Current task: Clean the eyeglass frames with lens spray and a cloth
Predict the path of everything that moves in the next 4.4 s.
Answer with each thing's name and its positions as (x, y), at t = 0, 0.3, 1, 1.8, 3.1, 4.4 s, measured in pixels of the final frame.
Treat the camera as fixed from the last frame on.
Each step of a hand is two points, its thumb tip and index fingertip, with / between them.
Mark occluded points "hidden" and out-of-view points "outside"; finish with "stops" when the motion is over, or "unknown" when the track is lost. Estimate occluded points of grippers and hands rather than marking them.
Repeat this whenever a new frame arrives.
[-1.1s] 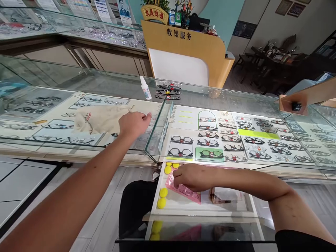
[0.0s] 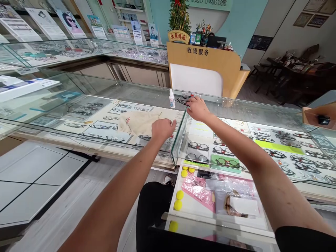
black eyeglass frame: (183, 102) (174, 140) (197, 139) stops
bunch of dark eyeglass frames with yellow tag: (183, 97) (183, 97) (183, 97) (183, 97) (186, 99) (197, 159)
right hand: (187, 109)/(185, 106) (188, 154)/(175, 149) (198, 145)/(198, 142) (189, 176)/(194, 177) (189, 102)/(189, 101) (204, 160)/(199, 159)

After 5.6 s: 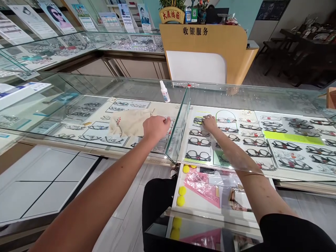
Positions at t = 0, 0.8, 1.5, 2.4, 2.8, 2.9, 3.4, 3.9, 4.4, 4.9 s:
right hand: (203, 123)/(202, 123) (203, 124)/(203, 124) (202, 122)/(202, 122) (184, 202)/(195, 198) (192, 89)/(193, 89) (190, 90)/(190, 88) (188, 90)/(190, 89) (213, 107)/(212, 108) (219, 120)/(215, 118) (200, 177)/(199, 164)

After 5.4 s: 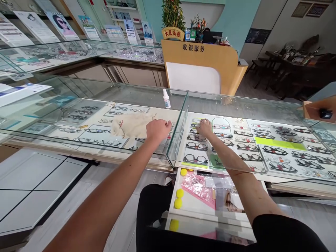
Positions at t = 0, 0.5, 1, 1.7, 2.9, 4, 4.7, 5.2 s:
white drawer holding pink packets: (218, 196) (218, 196) (218, 196) (221, 198) (218, 187) hidden hidden hidden
beige cleaning cloth: (131, 126) (131, 126) (131, 126) (131, 126) (131, 126) (143, 125) (142, 130) (134, 135)
black wheeled stool: hidden hidden hidden hidden outside (188, 210) (169, 217) (132, 223)
left hand: (169, 122)/(165, 132) (169, 122)/(165, 132) (169, 122)/(166, 131) (177, 126)/(175, 118) (169, 162)/(162, 145) (135, 129)/(134, 119) (138, 133)/(138, 122) (114, 135)/(119, 133)
right hand: (196, 126)/(200, 122) (194, 122)/(198, 123) (183, 151)/(184, 149) (215, 225)/(210, 198) (218, 169)/(223, 148) (180, 227)/(180, 223) (146, 233)/(152, 235) (105, 221)/(113, 214)

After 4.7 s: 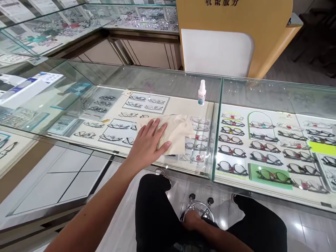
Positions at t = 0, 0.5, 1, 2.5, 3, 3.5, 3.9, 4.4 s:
beige cleaning cloth: (171, 133) (163, 137) (91, 115) (65, 115) stops
black wheeled stool: (198, 214) (167, 218) (153, 223) stops
left hand: (169, 141)/(166, 124) (143, 145)/(147, 140) (69, 124)/(65, 125) (73, 212)/(75, 208) (168, 182)/(173, 176) (193, 161)/(193, 156) (194, 157)/(192, 156) (188, 167)/(186, 167)
right hand: (178, 226)/(184, 228) (142, 212)/(147, 205) unknown

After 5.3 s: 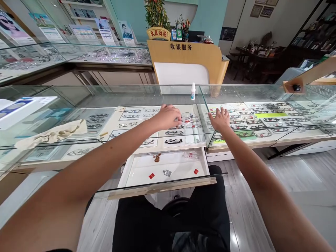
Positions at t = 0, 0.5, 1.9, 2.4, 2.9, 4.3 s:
left hand: (182, 123)/(178, 125) (183, 117)/(180, 118) (193, 125)/(194, 124) unknown
right hand: (210, 112)/(218, 109) (208, 113)/(216, 110) (208, 110)/(215, 110) (208, 110)/(214, 110) (209, 109)/(214, 110) (201, 126)/(206, 117)

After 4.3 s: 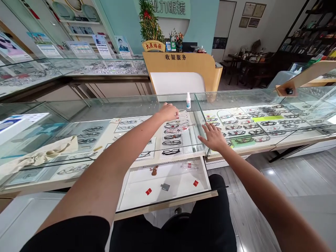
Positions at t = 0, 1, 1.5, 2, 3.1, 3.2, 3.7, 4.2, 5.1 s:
clear eyeglass frame: hidden hidden hidden (188, 137) (177, 105) (178, 106) (178, 109) stops
left hand: (177, 117)/(176, 117) (186, 141)/(187, 141) unknown
right hand: (198, 136)/(203, 125) (197, 133)/(201, 123) (198, 131)/(201, 122) (198, 131)/(204, 121) (199, 129)/(205, 121) (199, 129)/(205, 121) (200, 125)/(205, 121) (185, 136)/(184, 135) unknown

